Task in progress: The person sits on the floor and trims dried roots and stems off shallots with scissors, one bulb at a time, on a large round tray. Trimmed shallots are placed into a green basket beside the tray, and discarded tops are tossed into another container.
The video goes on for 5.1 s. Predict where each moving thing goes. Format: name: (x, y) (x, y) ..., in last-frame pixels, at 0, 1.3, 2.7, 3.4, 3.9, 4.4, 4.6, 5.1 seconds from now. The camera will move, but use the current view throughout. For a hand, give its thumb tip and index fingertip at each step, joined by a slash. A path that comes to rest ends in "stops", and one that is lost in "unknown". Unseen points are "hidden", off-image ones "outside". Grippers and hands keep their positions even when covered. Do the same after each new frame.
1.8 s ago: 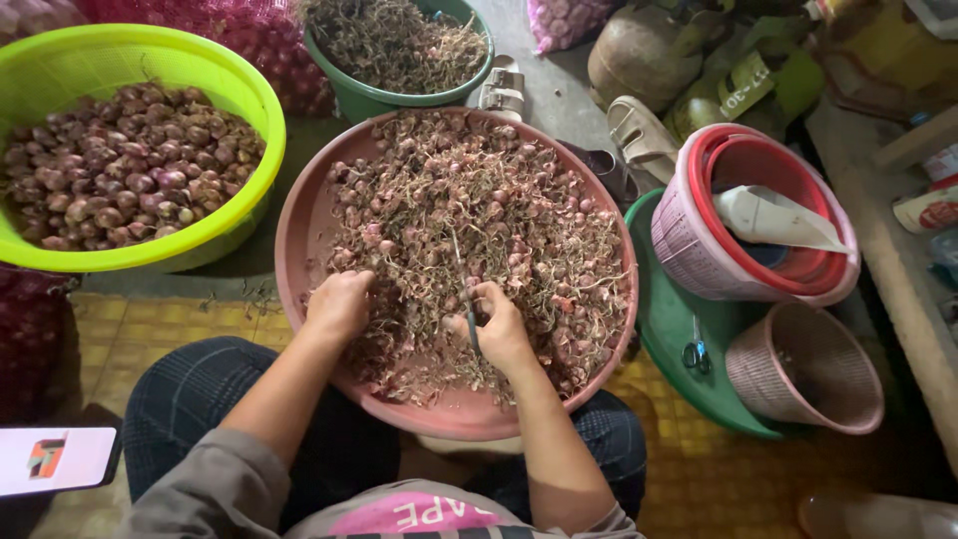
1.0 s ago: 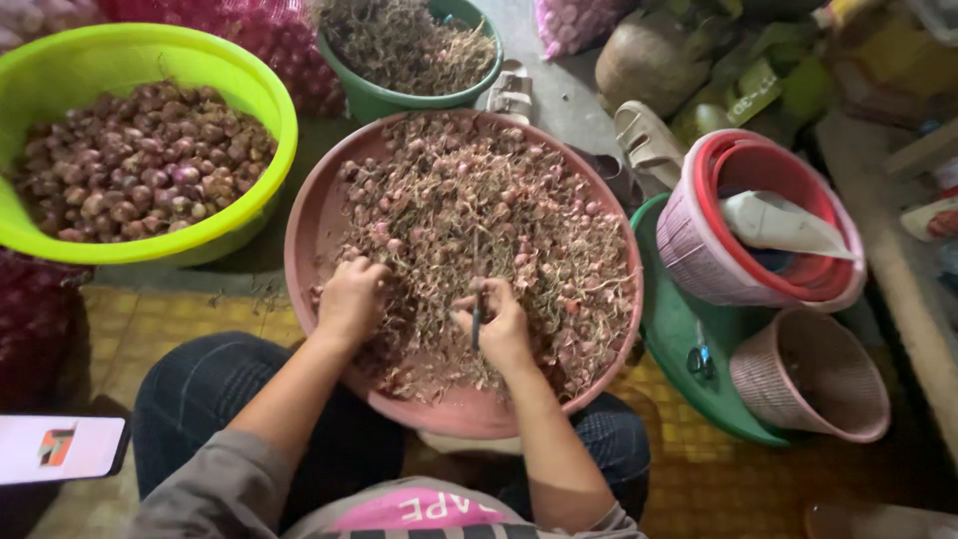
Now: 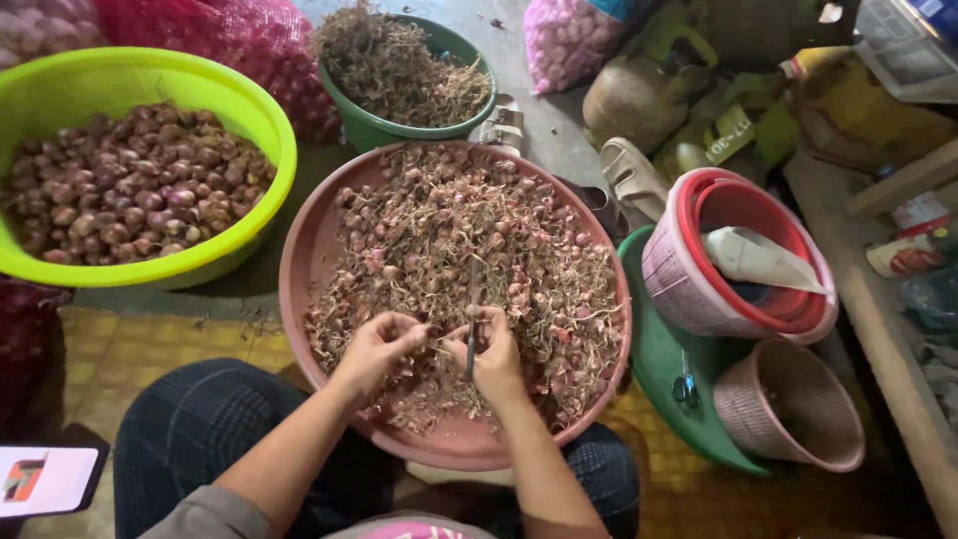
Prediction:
black-handled scissors: (473, 322) (439, 357) (472, 335) (445, 335) (439, 351) (449, 351) (449, 348) (465, 339)
pink shallot: hidden hidden hidden (410, 288) (409, 322) (430, 341) stops
left hand: (420, 333)/(418, 333) (417, 338)/(408, 336) (401, 314)/(399, 309) (410, 288)/(400, 286) (411, 327)/(399, 318) (426, 347)/(422, 342) (427, 350)/(426, 338) (427, 348)/(435, 334)
right hand: (446, 348)/(469, 323) (428, 382)/(446, 357) (448, 345)/(464, 322) (430, 361)/(458, 332) (423, 372)/(444, 352) (423, 358)/(445, 325) (433, 354)/(449, 325) (445, 350)/(456, 322)

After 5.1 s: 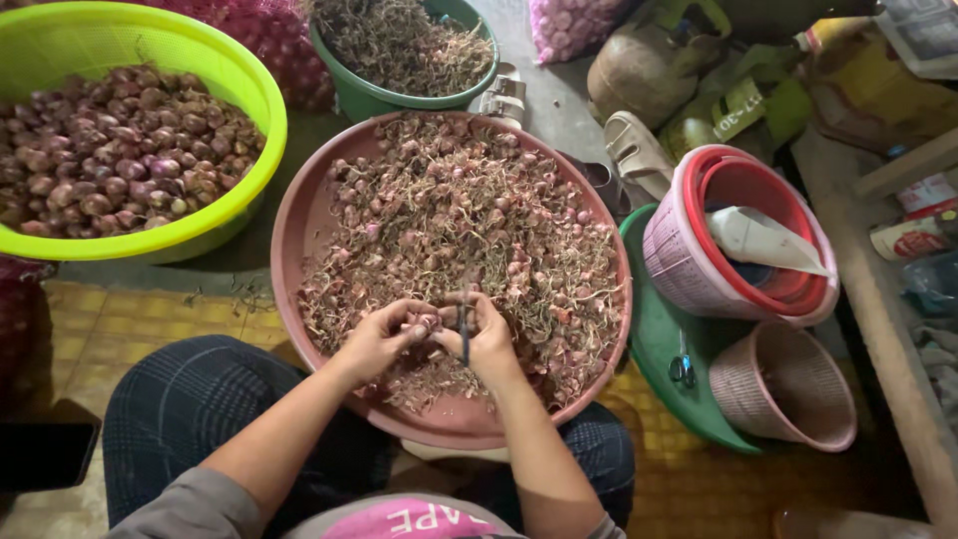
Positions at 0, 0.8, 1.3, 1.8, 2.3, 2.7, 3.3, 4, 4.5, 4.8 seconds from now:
black-handled scissors: (464, 319) (483, 302) (476, 301) (471, 300) (463, 317) (471, 311) (441, 336) (435, 335) (458, 325) (464, 317)
small shallot with dry stem: hidden hidden hidden hidden (410, 289) (430, 323) (407, 299) (404, 315) (422, 331) (427, 324)
left hand: (425, 328)/(433, 313) (427, 332)/(436, 310) (370, 262)/(369, 254) (350, 233)/(362, 224) (403, 287)/(404, 288) (417, 319)/(417, 321) (398, 302)/(400, 287) (412, 323)/(408, 311) (423, 334)/(420, 329) (420, 326)/(417, 314)
right hand: (443, 330)/(455, 301) (451, 316)/(467, 295) (458, 326)/(466, 299) (454, 321)/(462, 291) (436, 319)/(451, 289) (433, 324)/(447, 301) (426, 358)/(446, 319) (423, 358)/(446, 325) (427, 333)/(440, 304) (443, 325)/(457, 302)

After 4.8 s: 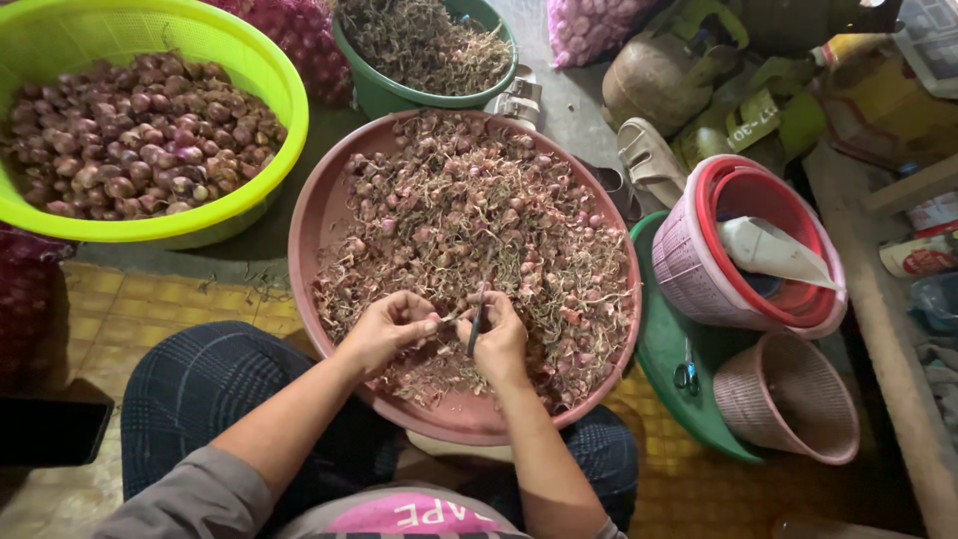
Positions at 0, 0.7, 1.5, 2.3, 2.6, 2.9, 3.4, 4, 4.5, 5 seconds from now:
black-handled scissors: (477, 314) (456, 330) (446, 299) (434, 323) (432, 323) (434, 324) (451, 303) (463, 304) (426, 327) (430, 326)
small shallot with dry stem: (440, 320) (423, 308) (421, 290) (405, 289) (406, 289) (403, 292) (422, 316) hidden hidden hidden
small shallot with dry stem: hidden hidden hidden hidden hidden hidden hidden (422, 303) (399, 287) (399, 290)
left hand: (434, 322)/(431, 309) (416, 305)/(411, 284) (416, 287)/(414, 284) (406, 295)/(403, 288) (407, 294)/(404, 288) (405, 294)/(401, 290) (416, 317)/(405, 310) (407, 303)/(413, 294) (391, 282)/(391, 270) (395, 287)/(393, 281)
right hand: (457, 322)/(471, 300) (443, 351)/(458, 334) (422, 298)/(443, 272) (421, 343)/(445, 320) (414, 349)/(441, 320) (419, 344)/(445, 323) (424, 310)/(444, 283) (437, 306)/(459, 280) (405, 354)/(441, 321) (414, 349)/(437, 331)

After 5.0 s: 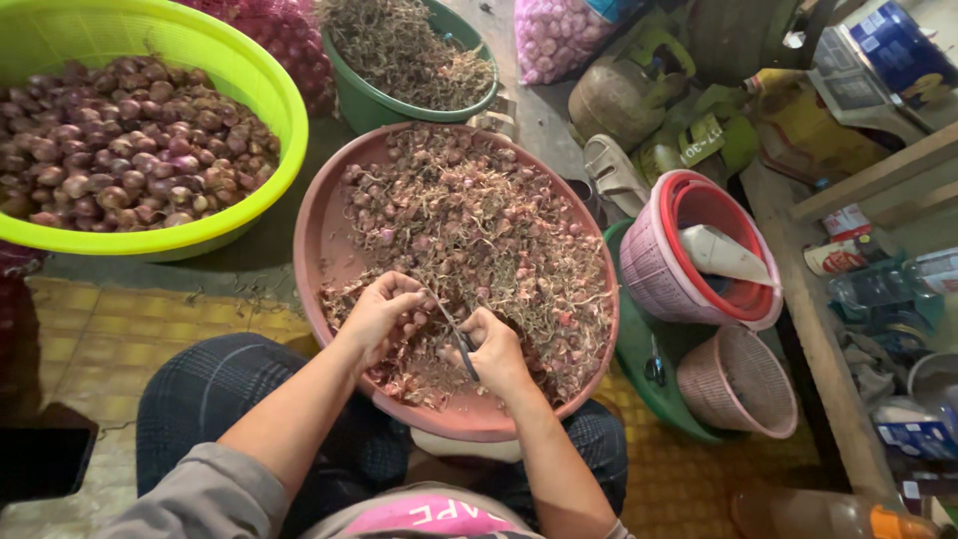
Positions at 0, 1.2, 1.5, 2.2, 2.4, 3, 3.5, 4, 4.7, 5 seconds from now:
black-handled scissors: (455, 329) (512, 324) (526, 308) (464, 312) (455, 320) (464, 332) (471, 330) (476, 326) (477, 336) (463, 340)
left hand: (420, 293)/(417, 288) (394, 344)/(411, 322) (388, 332)/(394, 320) (411, 333)/(421, 312) (409, 329)/(414, 313) (426, 329)/(425, 326) (423, 329)/(424, 332) (426, 331)/(427, 336) (423, 332)/(424, 334) (427, 336)/(431, 325)
right hand: (443, 351)/(461, 333) (488, 336)/(520, 311) (508, 330)/(538, 306) (439, 320)/(455, 295) (434, 324)/(449, 294) (440, 340)/(459, 302) (441, 340)/(456, 303) (449, 335)/(461, 302) (454, 347)/(462, 311) (443, 341)/(456, 308)

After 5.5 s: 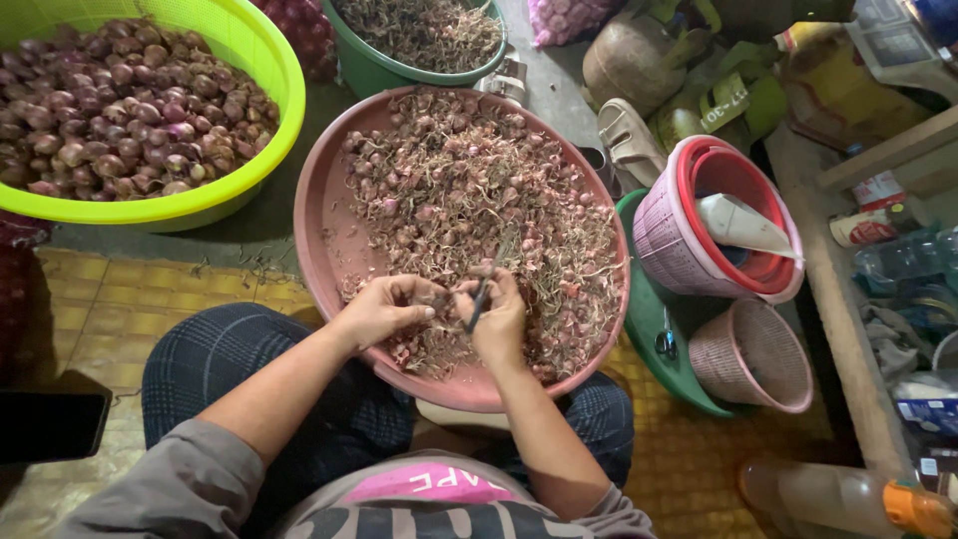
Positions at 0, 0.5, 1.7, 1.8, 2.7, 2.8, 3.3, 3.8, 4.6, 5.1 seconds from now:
black-handled scissors: (482, 295) (469, 303) (427, 313) (433, 316) (436, 306) (445, 315) (442, 286) (439, 212) (462, 272) (460, 279)
shallot clump with tangled dry roots: (443, 307) (439, 309) (399, 300) (403, 301) hidden hidden hidden hidden hidden hidden
left hand: (431, 312)/(439, 296) (432, 314)/(433, 302) (410, 313)/(415, 305) (409, 312)/(415, 303) (409, 329)/(406, 313) (408, 311)/(401, 302) (401, 347)/(409, 303) (407, 306)/(407, 282) (425, 274)/(425, 266) (425, 274)/(425, 268)
right hand: (457, 297)/(471, 271) (444, 309)/(456, 277) (437, 324)/(434, 292) (450, 328)/(444, 296) (436, 317)/(434, 279) (437, 330)/(441, 294) (442, 290)/(444, 262) (449, 221)/(444, 185) (436, 277)/(450, 252) (436, 281)/(452, 256)

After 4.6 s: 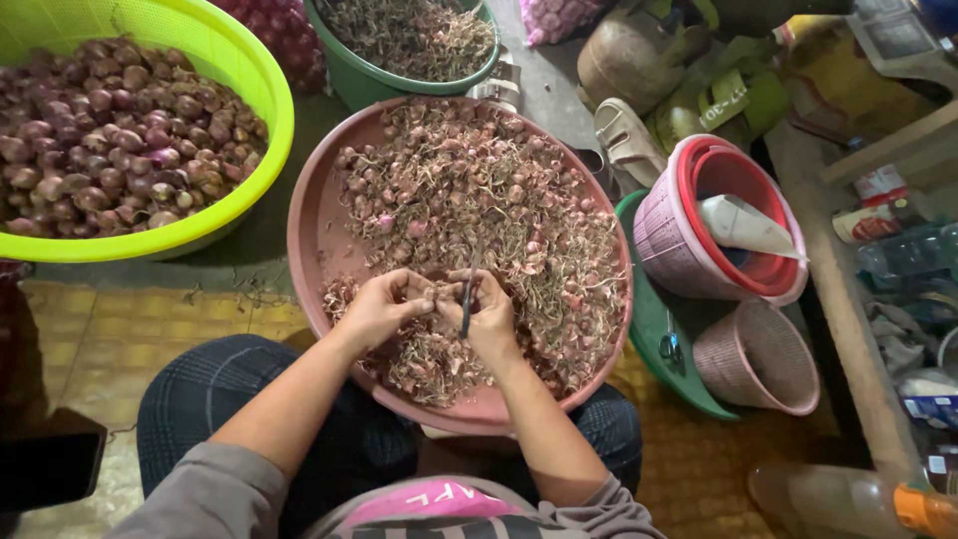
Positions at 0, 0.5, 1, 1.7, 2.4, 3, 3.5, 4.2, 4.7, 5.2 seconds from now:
black-handled scissors: (469, 296) (467, 305) (473, 301) (453, 334) (445, 333) (498, 296) (457, 318) (448, 335) (468, 330) (456, 341)
small shallot with dry stem: hidden hidden hidden hidden hidden hidden (436, 306) (420, 310) (420, 304) (424, 322)
left hand: (429, 299)/(429, 290) (430, 301)/(430, 294) (425, 295)/(426, 295) (430, 309)/(420, 302) (420, 308)/(418, 296) (393, 289)/(390, 280) (432, 310)/(433, 302) (421, 310)/(417, 302) (417, 307)/(419, 291) (427, 329)/(423, 318)
right hand: (442, 303)/(455, 276) (442, 308)/(457, 281) (449, 309)/(461, 279) (437, 363)/(460, 331) (429, 365)/(457, 332) (486, 311)/(496, 292) (434, 319)/(451, 288) (435, 361)/(461, 330) (448, 356)/(476, 327) (447, 365)/(468, 342)

